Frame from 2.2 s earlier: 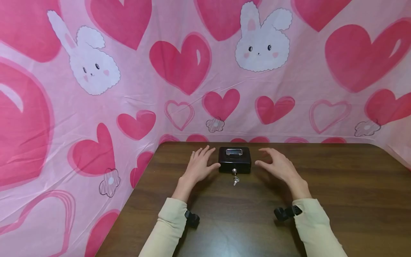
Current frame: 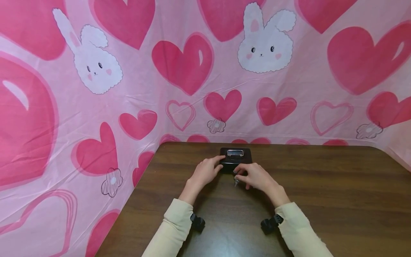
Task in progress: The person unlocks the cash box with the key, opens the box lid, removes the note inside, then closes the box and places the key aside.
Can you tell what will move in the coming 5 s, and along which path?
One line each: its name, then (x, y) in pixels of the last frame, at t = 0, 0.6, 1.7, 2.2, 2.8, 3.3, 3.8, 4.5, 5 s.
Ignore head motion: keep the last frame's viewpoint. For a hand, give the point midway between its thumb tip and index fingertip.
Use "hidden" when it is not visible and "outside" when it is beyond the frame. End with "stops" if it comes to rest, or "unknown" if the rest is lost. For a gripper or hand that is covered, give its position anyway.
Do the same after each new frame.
left hand: (224, 162) (224, 162) (224, 162) (224, 161) (223, 163) (222, 164) (223, 161) (223, 147) (224, 143)
right hand: (235, 178) (235, 178) (247, 166) (252, 164) (252, 164) (251, 165) (252, 162) (252, 148) (252, 142)

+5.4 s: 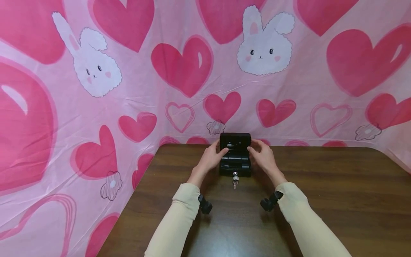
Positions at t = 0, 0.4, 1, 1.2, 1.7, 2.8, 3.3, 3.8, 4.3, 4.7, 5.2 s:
black plastic coin tray: (235, 163) (235, 163) (235, 163) (235, 163) (235, 163) (235, 163) (236, 161) (244, 157) (257, 156) (266, 157) (268, 160)
left hand: (224, 144) (224, 145) (221, 156) (220, 159) (221, 166) stops
right hand: (251, 144) (251, 145) (249, 155) (248, 158) (247, 164) (246, 166) (246, 164) (254, 161) (268, 161) (276, 161) (279, 163)

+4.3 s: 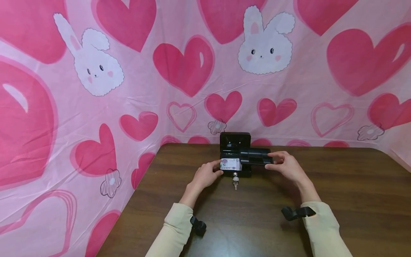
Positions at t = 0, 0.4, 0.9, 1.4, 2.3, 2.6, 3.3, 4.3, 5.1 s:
black plastic coin tray: (256, 156) (265, 157) (268, 160) (267, 158) stops
right hand: (268, 161) (277, 162) (279, 164) (279, 163) (271, 156) (268, 155) (252, 157) (237, 165) (233, 166)

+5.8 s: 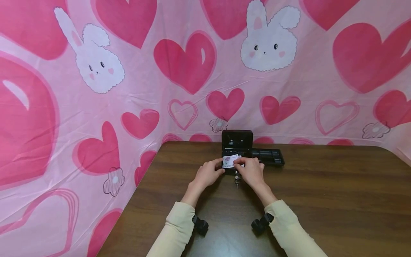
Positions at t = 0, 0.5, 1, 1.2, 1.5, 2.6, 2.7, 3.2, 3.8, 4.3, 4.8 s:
folded pale purple banknote: (232, 161) (231, 159) (236, 157) (238, 155) (244, 155) (260, 159) (261, 159) (265, 165) (266, 174) (263, 178) (263, 178)
right hand: (234, 164) (236, 161) (242, 160) (245, 158) (251, 157) (269, 161) (270, 162) (274, 166) (275, 174) (274, 171) (267, 167)

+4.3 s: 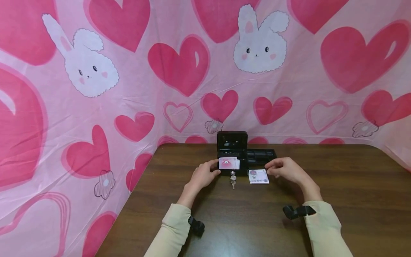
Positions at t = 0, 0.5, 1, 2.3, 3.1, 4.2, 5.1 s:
right hand: (268, 171) (261, 167) (256, 164) (242, 164) (237, 165) (231, 162) (233, 160)

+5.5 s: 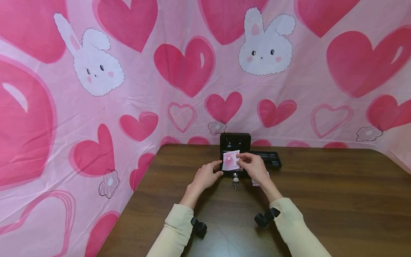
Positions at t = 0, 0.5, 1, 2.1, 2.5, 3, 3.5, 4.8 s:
folded pink banknote: (231, 161) (234, 159) (238, 158) (254, 164) (258, 161) (266, 164) (273, 167) (281, 178)
right hand: (238, 160) (242, 158) (247, 157) (264, 158) (269, 159) (277, 161) (283, 164) (292, 178)

